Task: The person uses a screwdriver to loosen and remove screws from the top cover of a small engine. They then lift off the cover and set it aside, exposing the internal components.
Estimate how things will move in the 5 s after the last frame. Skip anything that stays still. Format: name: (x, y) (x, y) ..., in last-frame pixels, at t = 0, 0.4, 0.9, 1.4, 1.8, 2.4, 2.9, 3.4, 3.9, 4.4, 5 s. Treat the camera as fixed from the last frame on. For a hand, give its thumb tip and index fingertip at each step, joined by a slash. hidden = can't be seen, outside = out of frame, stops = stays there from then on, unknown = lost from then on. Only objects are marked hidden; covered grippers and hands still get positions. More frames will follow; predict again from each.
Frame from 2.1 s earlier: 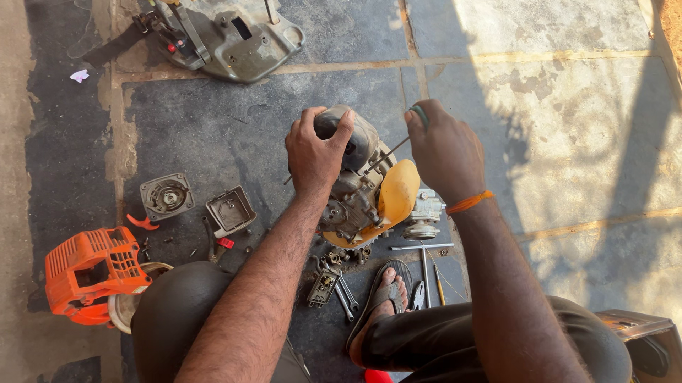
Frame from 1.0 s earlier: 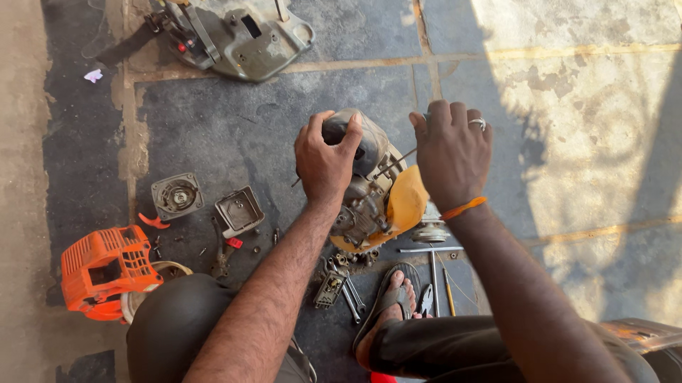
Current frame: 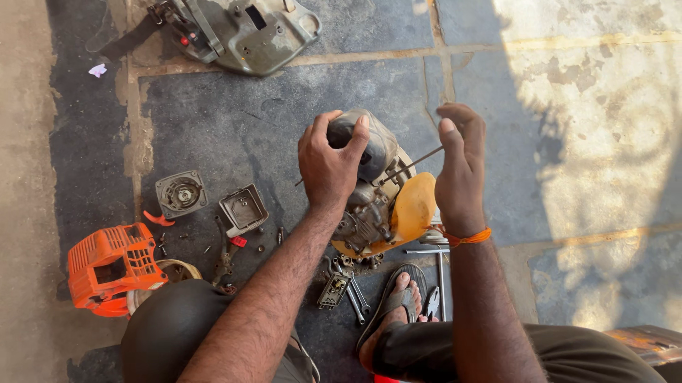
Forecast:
teal T-handle screwdriver: (430, 153) (428, 155) (431, 148) (436, 163) (448, 164) (441, 158) (433, 156) (430, 157) (431, 159) (435, 164) (434, 152)
small engine with black cover and yellow tank: (375, 191) (376, 193) (371, 198) (378, 205) (382, 209) (380, 204) (373, 200) stops
left hand: (365, 125)/(339, 117) (364, 127)/(337, 118) (363, 128)/(334, 117) (372, 130)/(337, 114) (389, 173)/(349, 122) (385, 230)/(376, 192) (382, 227)/(372, 191) (382, 226)/(371, 191) (384, 225)/(370, 187) (392, 231)/(369, 187) (390, 226)/(367, 185)
right hand: (449, 123)/(441, 124) (444, 137)/(437, 147) (444, 153)/(442, 118) (437, 135)/(444, 126) (451, 169)/(435, 135) (437, 140)/(444, 136) (449, 159)/(440, 126) (428, 143)/(445, 134) (440, 135)/(465, 116) (445, 159)/(427, 132) (453, 132)/(451, 134)

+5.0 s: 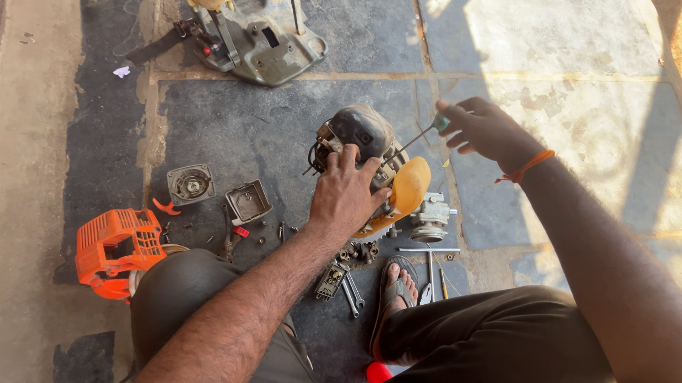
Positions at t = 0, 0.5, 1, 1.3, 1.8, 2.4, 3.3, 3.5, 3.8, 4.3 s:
right hand: (441, 110)/(440, 117) (436, 115)/(424, 105) (428, 109)/(431, 122) (440, 117)/(420, 106) (436, 119)/(424, 105) (431, 107)/(437, 118) (421, 115)/(436, 115) (430, 107)/(431, 111) (430, 116)/(421, 101) (448, 103)/(443, 105)

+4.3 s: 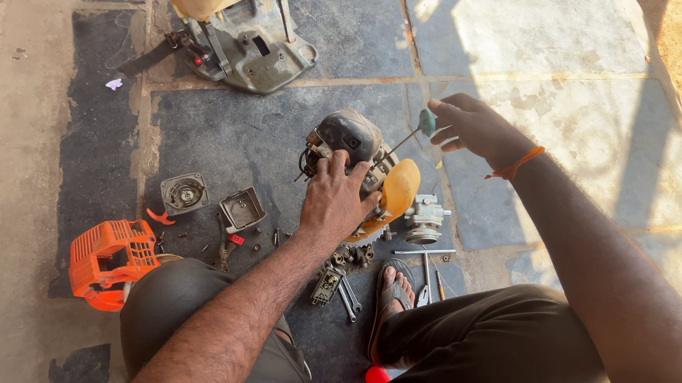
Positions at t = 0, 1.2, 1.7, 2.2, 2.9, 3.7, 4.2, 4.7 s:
teal T-handle screwdriver: (416, 131) (415, 128) (413, 135) (416, 131) (415, 131) (423, 139) (425, 141) (412, 137)
left hand: (377, 198)/(360, 163) (378, 198)/(361, 163) (379, 199)/(361, 163) (377, 198)/(359, 163) (378, 203)/(360, 165) outside/(406, 304) outside outside
right hand: (429, 107)/(425, 108) (420, 121)/(412, 101) (410, 115)/(415, 124) (419, 124)/(408, 104) (415, 103)/(428, 113) (425, 136)/(414, 124) (414, 117)/(426, 123) (416, 109)/(412, 126)

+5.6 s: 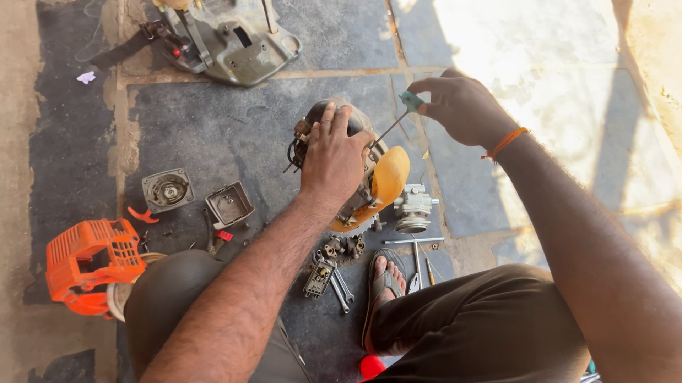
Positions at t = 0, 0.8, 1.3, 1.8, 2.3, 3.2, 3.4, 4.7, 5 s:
teal T-handle screwdriver: (404, 115) (395, 113) (393, 115) (401, 111) (399, 108) (400, 117) (405, 122) (417, 127) (415, 125)
left hand: (368, 151)/(367, 139) (362, 150)/(365, 136) (354, 138)/(363, 139) (360, 145)/(360, 141) (354, 140)/(355, 139) (347, 143)/(348, 138) (351, 145)/(349, 139) (361, 150)/(356, 139) (364, 156)/(356, 147)
right hand: (415, 106)/(410, 91) (409, 110)/(401, 89) (392, 110)/(399, 85) (378, 110)/(378, 111) (376, 120)/(377, 113) (372, 126)/(372, 125) (377, 128)/(379, 116) (405, 123)/(397, 123) (404, 122)/(395, 123)

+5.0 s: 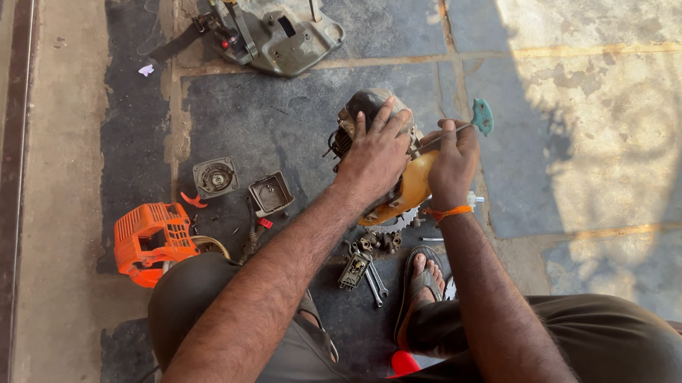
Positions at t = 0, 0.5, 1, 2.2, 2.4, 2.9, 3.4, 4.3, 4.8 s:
teal T-handle screwdriver: (465, 126) (462, 113) (468, 118) (469, 125) (467, 122) (467, 122) (469, 126) (455, 163) (426, 185)
small engine with black cover and yellow tank: (384, 159) (384, 157) (383, 156) (384, 161) (382, 160) (383, 161) (381, 160) (372, 162) (372, 170)
left hand: (407, 158)/(398, 147) (402, 149)/(400, 132) (406, 152)/(401, 137) (405, 146)/(412, 146) (407, 158)/(411, 153) (414, 158)/(414, 154) (415, 155)/(404, 162) (385, 158)/(394, 149) (377, 167)/(406, 162)
right hand: (452, 122)/(442, 123) (450, 110)/(438, 113) (459, 110)/(443, 113) (463, 115)/(442, 129) (460, 115)/(441, 129) (460, 115)/(441, 129) (457, 121)/(439, 135) (475, 152)/(469, 171) (432, 176)/(448, 196)

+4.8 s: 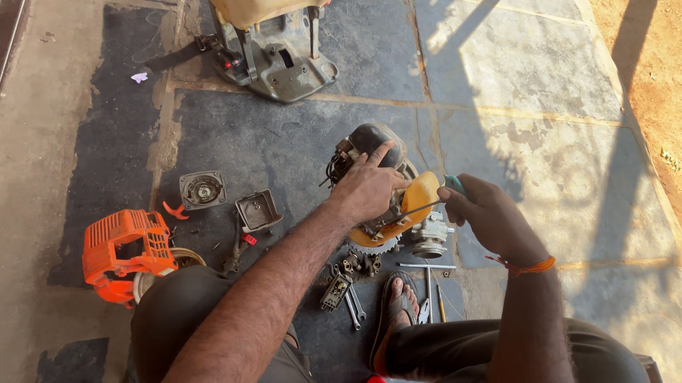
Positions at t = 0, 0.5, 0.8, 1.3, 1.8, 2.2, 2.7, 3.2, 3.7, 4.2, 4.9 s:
teal T-handle screwdriver: (435, 202) (439, 197) (452, 181) (424, 162) (421, 166) (418, 165) (419, 166) (420, 168) (420, 170) (430, 166) (452, 167)
small engine with black cover and yellow tank: (380, 188) (382, 187) (384, 186) (382, 184) (391, 177) (391, 167) (385, 173) (385, 184) (385, 188) (390, 189) (389, 182)
left hand: (387, 186)/(411, 184) (386, 185)/(413, 184) (391, 189)/(409, 182) (404, 194)/(407, 176) (399, 277)/(398, 267) (402, 267)/(405, 257) (385, 278)/(384, 269) (295, 250)/(292, 251) (246, 238)/(251, 245) (380, 178)/(335, 157) (394, 169)/(346, 163)
right hand: (443, 194)/(452, 213) (444, 188)/(456, 209) (464, 168)/(459, 178) (420, 166)/(424, 163) (412, 170)/(417, 164) (410, 170)/(415, 163) (409, 168)/(416, 164) (410, 171)/(416, 168) (409, 173)/(417, 167) (423, 171)/(423, 167) (447, 165)/(440, 166)

